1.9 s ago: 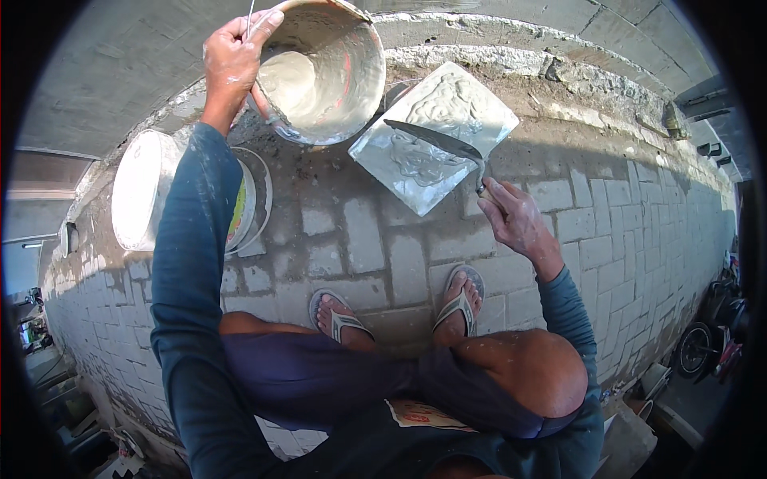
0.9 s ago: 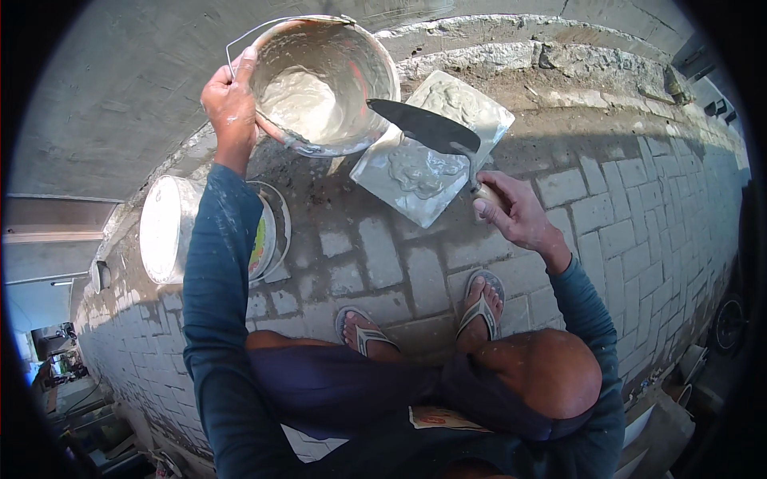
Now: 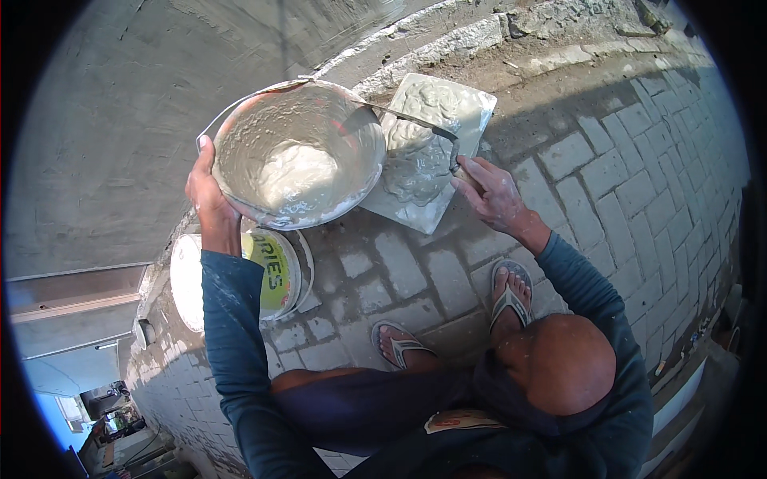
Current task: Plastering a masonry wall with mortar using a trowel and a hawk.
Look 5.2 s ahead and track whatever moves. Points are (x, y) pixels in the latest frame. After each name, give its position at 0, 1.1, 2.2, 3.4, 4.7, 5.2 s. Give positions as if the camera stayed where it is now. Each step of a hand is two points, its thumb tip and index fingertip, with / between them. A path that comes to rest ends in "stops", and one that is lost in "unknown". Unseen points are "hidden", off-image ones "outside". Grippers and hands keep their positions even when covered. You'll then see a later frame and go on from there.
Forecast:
mortar-coated orange bucket: (300, 154) (282, 142) (267, 144) (295, 122) (305, 125) (293, 134)
wooden-handled trowel: (434, 131) (446, 124) (427, 165) (469, 107) (466, 120) (468, 112)
left hand: (201, 134)/(227, 128) (194, 149)/(222, 136) (185, 156)/(209, 144) (194, 137)/(219, 121) (201, 126)/(231, 107) (196, 128)/(223, 118)
right hand: (459, 183)/(460, 157) (460, 185)/(464, 158) (458, 219)/(460, 190) (486, 167)/(477, 151) (487, 167)/(479, 166) (492, 165)/(481, 158)

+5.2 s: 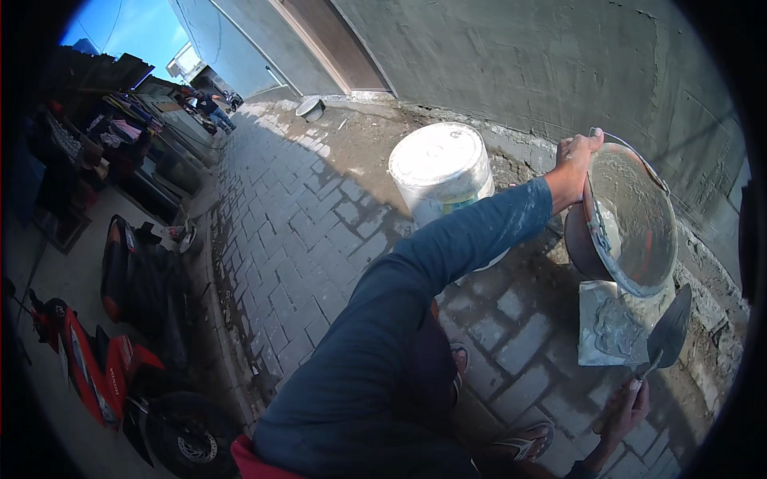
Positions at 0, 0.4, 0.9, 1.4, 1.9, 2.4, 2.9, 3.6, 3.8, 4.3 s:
wooden-handled trowel: (665, 341) (664, 339) (662, 348) (623, 330) (648, 321) (650, 339) (621, 325) (632, 303) (627, 319) (614, 312)
left hand: (597, 124)/(610, 145) (594, 120)/(604, 142) (600, 124)/(600, 143) (599, 117)/(600, 130) (598, 122)/(605, 139) (604, 127)/(607, 142) (611, 132)/(613, 146) (615, 137)/(616, 155) (613, 136)/(614, 154) (612, 135)/(617, 148)
right hand: (635, 380)/(635, 369) (635, 378)/(634, 368) (633, 386)/(632, 374) (596, 377)/(617, 362) (619, 359)/(635, 350) (620, 382)/(634, 373) (605, 379)/(623, 365) (611, 362)/(629, 347) (610, 381)/(629, 363) (605, 371)/(623, 353)

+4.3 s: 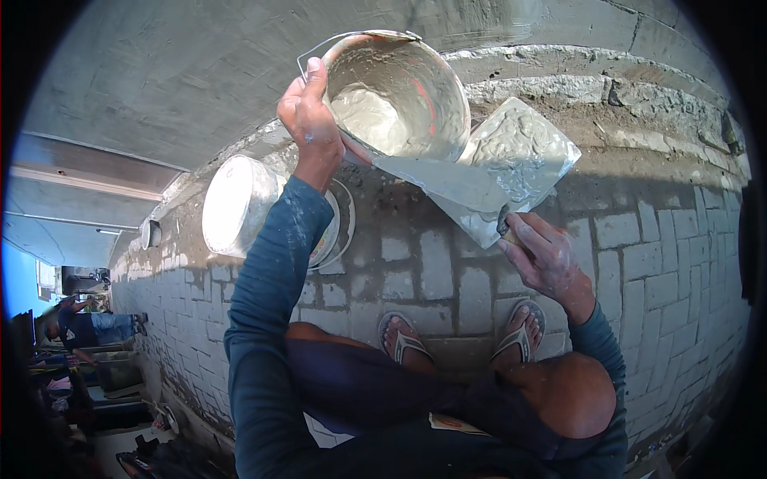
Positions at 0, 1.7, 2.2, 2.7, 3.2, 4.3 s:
mortar-coated orange bucket: (394, 101) (402, 116) (395, 116) (400, 117) (414, 127) (381, 118)
wooden-handled trowel: (467, 189) (555, 161) (504, 200) (543, 164) (511, 143) (548, 147)
left hand: (314, 58)/(335, 60) (308, 61)/(335, 66) (295, 68)/(326, 70) (303, 64)/(332, 68) (345, 55)/(365, 59) (307, 67)/(324, 72)
right hand: (510, 242)/(512, 214) (552, 211)/(562, 189) (526, 245)/(534, 223) (550, 217)/(558, 198) (564, 181)/(554, 151) (554, 203)/(561, 186)

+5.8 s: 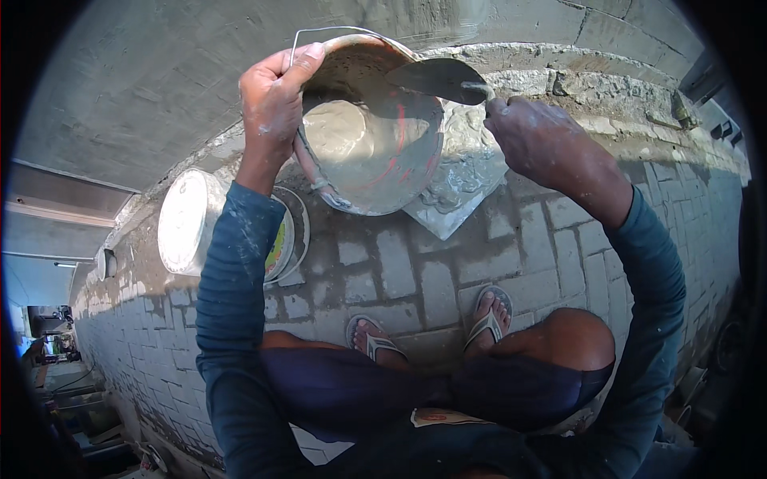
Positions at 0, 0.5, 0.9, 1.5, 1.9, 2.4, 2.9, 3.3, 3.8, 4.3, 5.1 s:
mortar-coated orange bucket: (368, 125) (367, 124) (329, 120) (330, 117) (323, 117) (320, 120) (322, 120) (336, 108) (332, 135) (356, 218) (415, 109)
wooden-handled trowel: (453, 81) (437, 208) (494, 135) (535, 145) (495, 187) (462, 170) (462, 152) (404, 202) (486, 151) (424, 85) (494, 3)
left hand: (317, 45)/(326, 50) (302, 54)/(308, 58) (257, 67)/(269, 77) (252, 64)/(264, 70) (245, 66)/(258, 73) (246, 68)/(258, 74) (248, 71)/(261, 77) (267, 58)/(281, 75) (259, 80)/(279, 85) (354, 117)/(352, 126) (309, 187)/(320, 223)
right hand: (501, 114)/(508, 115) (480, 178)/(479, 211) (512, 189)/(513, 176) (543, 159)/(542, 173) (512, 198)/(512, 214) (488, 223)/(495, 213) (494, 199)/(498, 192) (462, 201)/(453, 223) (503, 201)/(506, 195) (487, 102)/(463, 130) (554, 52)/(509, 64)

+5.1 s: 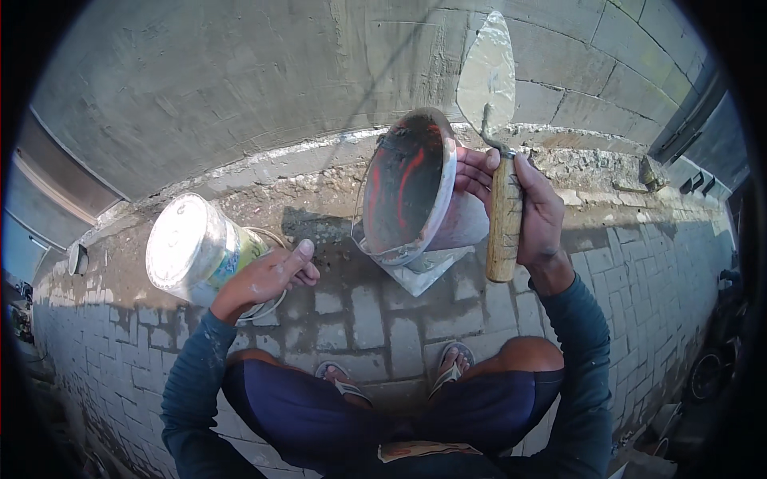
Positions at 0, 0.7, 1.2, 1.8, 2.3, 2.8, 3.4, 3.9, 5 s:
mortar-coated orange bucket: (416, 188) (338, 166) (330, 172) (315, 181) (316, 182) (321, 184) (347, 183) (349, 182) (364, 192)
wooden-handled trowel: (489, 110) (463, 182) (439, 187) (452, 213) (464, 211) (468, 210) (439, 154) (379, 246) (385, 221)
left hand: (315, 237)/(314, 270) (286, 161)/(279, 140) (271, 182)/(262, 155) (244, 192)/(246, 154) (242, 194)/(251, 156) (251, 190)/(257, 155) (295, 182)/(292, 150) (311, 180)/(311, 148) (322, 192)/(315, 173)
right hand: (526, 151)/(491, 160) (509, 200)/(495, 229) (479, 201)/(476, 230) (513, 216)/(501, 253) (519, 229)/(502, 258) (521, 232)/(503, 260) (470, 203)/(481, 200) (402, 234)/(409, 258) (403, 227)/(416, 245)

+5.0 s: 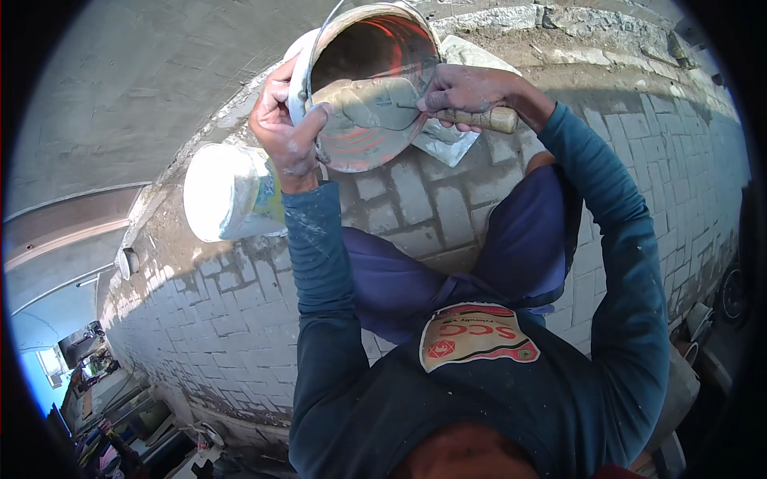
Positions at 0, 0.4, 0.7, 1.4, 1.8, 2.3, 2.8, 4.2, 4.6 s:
mortar-coated orange bucket: (366, 87) (361, 77) (328, 80) (313, 83) (317, 83) (315, 88) (311, 92) (347, 82) (322, 75)
wooden-handled trowel: (398, 104) (378, 112) (410, 76) (491, 76) (494, 66) (516, 58) (499, 81) (396, 101) (336, 131)
left hand: (323, 101)/(309, 87) (313, 97)/(295, 71) (290, 98)/(268, 72) (274, 102)/(254, 83) (276, 102)/(253, 82) (269, 108)/(252, 94) (267, 110)/(249, 96) (305, 98)/(294, 70) (278, 111)/(251, 67)
right hand: (417, 106)/(436, 120) (411, 102)/(415, 126) (460, 70)/(453, 92) (504, 100)/(514, 106) (505, 92)/(513, 87) (525, 63)/(528, 75) (523, 84)/(520, 96) (418, 92)/(432, 98) (376, 109)/(376, 138)

